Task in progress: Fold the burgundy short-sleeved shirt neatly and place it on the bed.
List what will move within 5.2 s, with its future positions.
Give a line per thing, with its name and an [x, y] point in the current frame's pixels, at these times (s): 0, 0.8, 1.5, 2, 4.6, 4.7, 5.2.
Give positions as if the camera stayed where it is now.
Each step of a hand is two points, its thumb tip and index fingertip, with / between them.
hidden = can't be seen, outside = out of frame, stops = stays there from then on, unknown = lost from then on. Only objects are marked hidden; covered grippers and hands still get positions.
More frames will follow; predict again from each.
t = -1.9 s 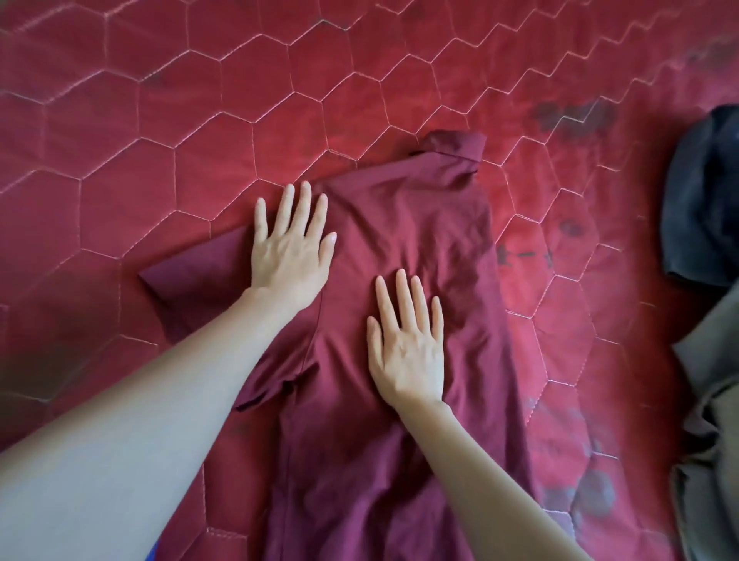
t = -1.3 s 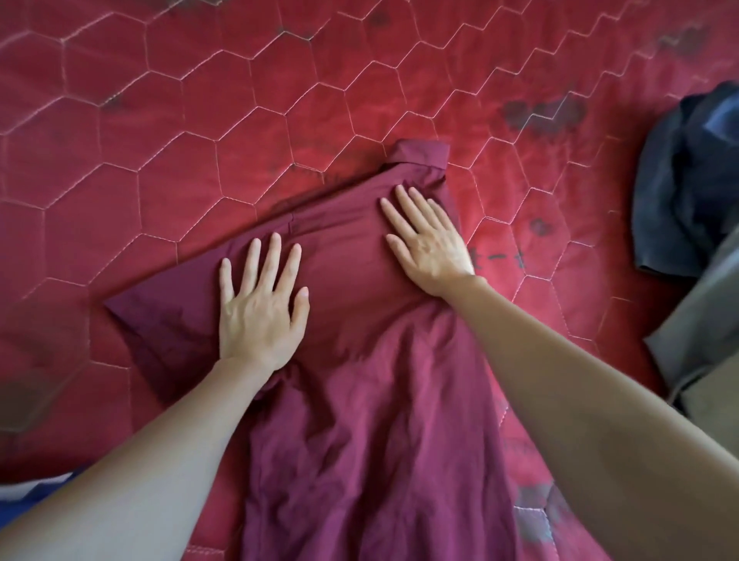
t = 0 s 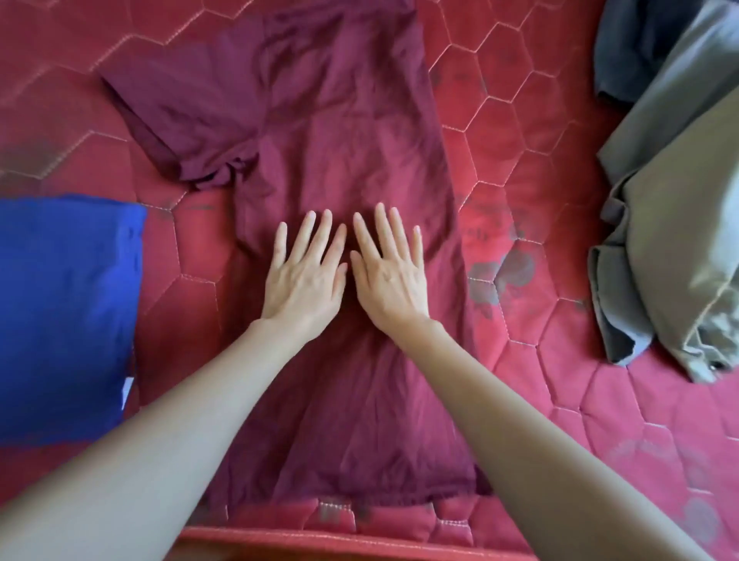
burgundy short-sleeved shirt: [344, 243] [350, 288] [349, 310] [349, 277] [361, 193] [360, 189] [356, 190]
left hand: [341, 264]/[336, 228] [359, 389]/[349, 345] [331, 442]/[325, 391] [280, 433]/[260, 390] [288, 84]/[305, 52] [272, 82]/[288, 54] [255, 106]/[269, 80]
right hand: [359, 255]/[363, 218] [368, 386]/[367, 344] [388, 432]/[390, 387] [422, 445]/[426, 399] [282, 152]/[305, 137] [281, 148]/[301, 127] [263, 203]/[261, 169]

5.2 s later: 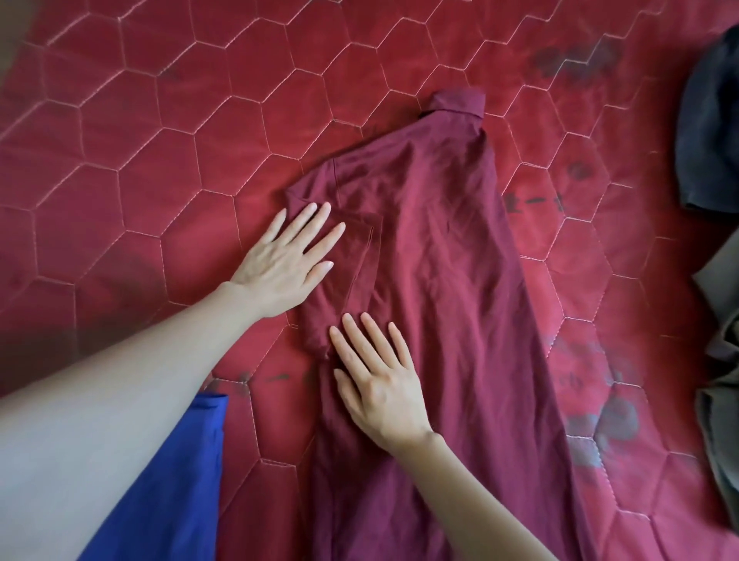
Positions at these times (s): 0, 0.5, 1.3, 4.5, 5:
burgundy short-sleeved shirt: [439, 347] [438, 337] [440, 333] [462, 526] [481, 529]
left hand: [328, 260]/[337, 222] [358, 224]/[353, 206] [334, 267]/[351, 237] unknown
right hand: [340, 366]/[336, 326] [341, 367]/[341, 326] [331, 357]/[325, 321] outside unknown

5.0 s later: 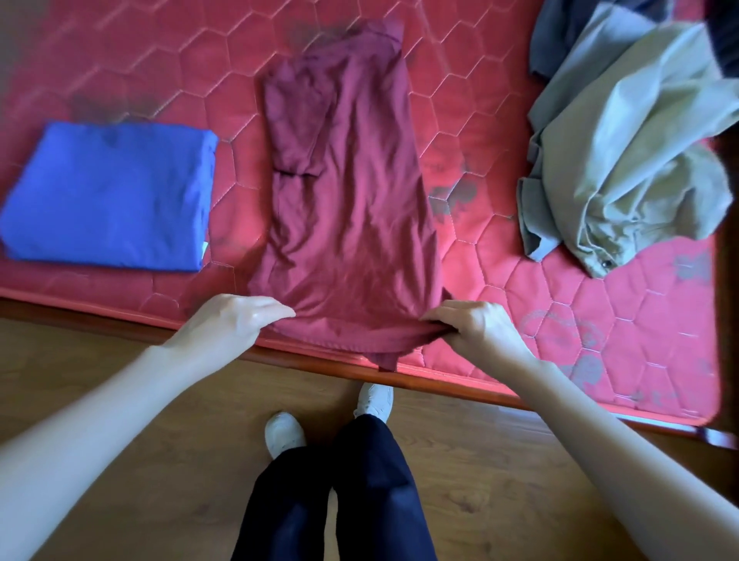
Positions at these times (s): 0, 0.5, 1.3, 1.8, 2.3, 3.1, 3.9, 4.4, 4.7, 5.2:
burgundy short-sleeved shirt: [350, 175] [353, 151] [343, 149] [335, 143] [334, 141] [337, 145] [341, 146] [339, 151] stops

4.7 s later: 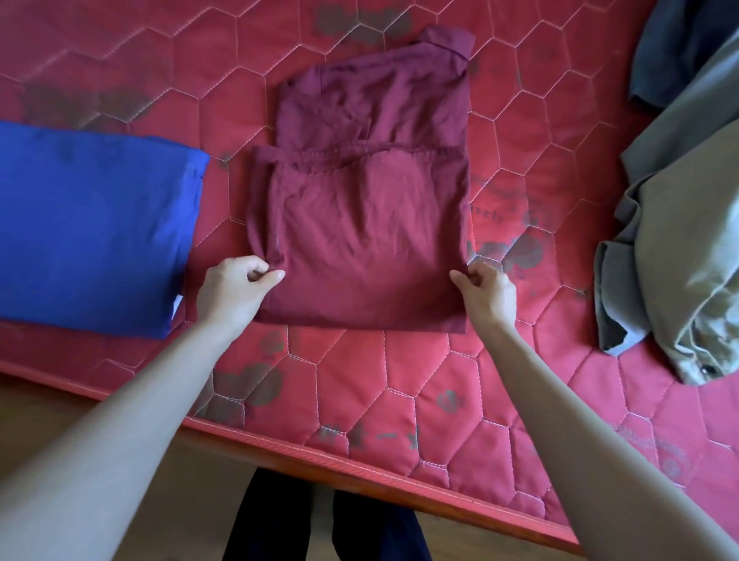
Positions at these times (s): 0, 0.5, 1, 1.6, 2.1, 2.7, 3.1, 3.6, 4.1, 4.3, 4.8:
burgundy short-sleeved shirt: [367, 191] [368, 192] [365, 197] [363, 189] [375, 150] [382, 143] [377, 156] [377, 143] [379, 147] [375, 161] [375, 162]
left hand: [282, 269]/[271, 281] [289, 211]/[266, 197] [272, 164]/[262, 170] [287, 159]/[260, 151] [308, 66]/[292, 26] [364, 82]/[368, 48] [337, 132]/[326, 103] [353, 192]/[348, 157] [363, 122]/[349, 79] [371, 93]/[370, 58] [334, 62]/[316, 31]
right hand: [455, 272]/[463, 285] [439, 235]/[461, 207] [383, 181]/[390, 160] [394, 164]/[415, 147] [450, 88]/[469, 89] [406, 59]/[414, 36] [426, 142]/[439, 117] [384, 190]/[396, 161] [406, 126]/[418, 89] [383, 83]/[384, 51] [438, 75]/[456, 45]

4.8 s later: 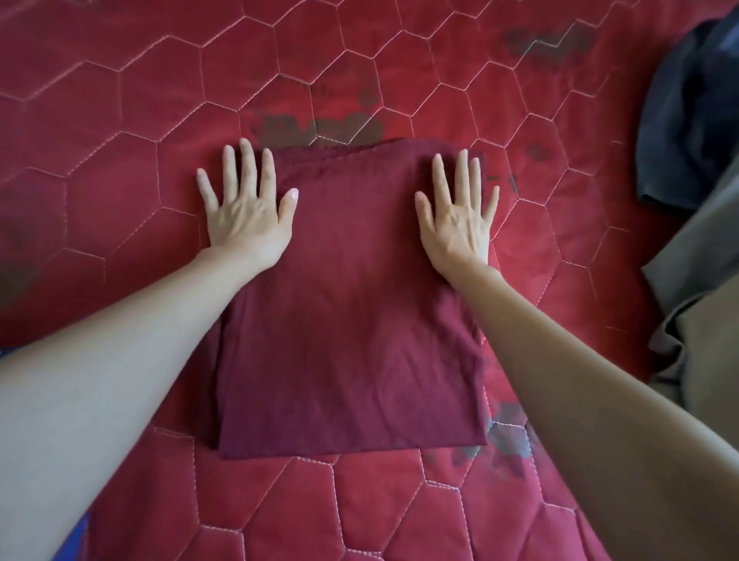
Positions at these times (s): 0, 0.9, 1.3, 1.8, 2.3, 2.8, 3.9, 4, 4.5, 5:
burgundy short-sleeved shirt: [352, 301] [352, 297] [345, 343] outside [331, 470] [326, 467] [339, 442] [337, 437] [336, 436] [323, 445]
left hand: [289, 190]/[263, 151] [262, 440]/[291, 380] [213, 473]/[257, 442] unknown
right hand: [420, 195]/[439, 158] [419, 432]/[409, 388] [444, 464]/[421, 444] outside [413, 383]/[414, 365] [353, 438]/[351, 399] [403, 356]/[416, 347] [397, 347]/[409, 336] [324, 402]/[320, 355] [383, 413]/[393, 359]

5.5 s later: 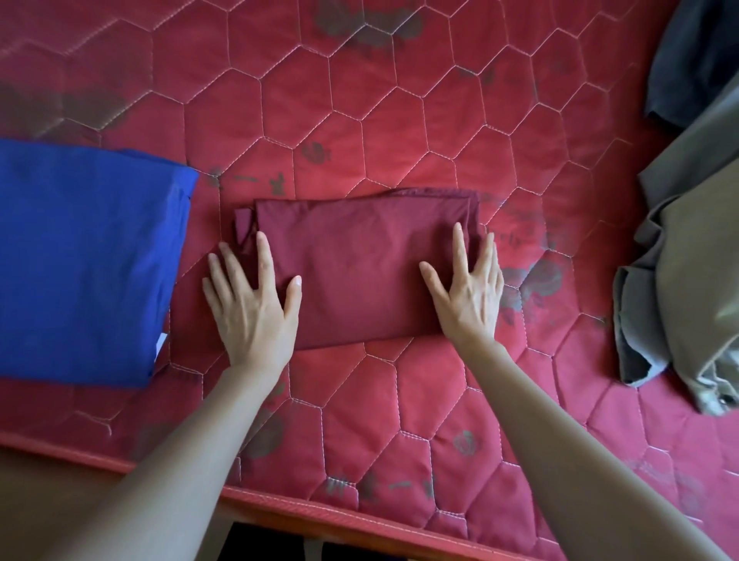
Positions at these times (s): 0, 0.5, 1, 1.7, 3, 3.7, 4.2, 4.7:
burgundy short-sleeved shirt: [358, 268] [357, 271] [354, 274] [26, 253] [86, 265] [82, 268] stops
left hand: [291, 278]/[256, 236] [305, 281]/[265, 236] [286, 282]/[263, 233] outside outside outside outside [377, 308]/[380, 266]
right hand: [426, 264]/[460, 227] [413, 271]/[448, 228] [417, 267]/[444, 224] [75, 249]/[93, 168] [93, 234]/[118, 193] [107, 257]/[156, 215] [188, 255]/[207, 239] [506, 344]/[517, 321]

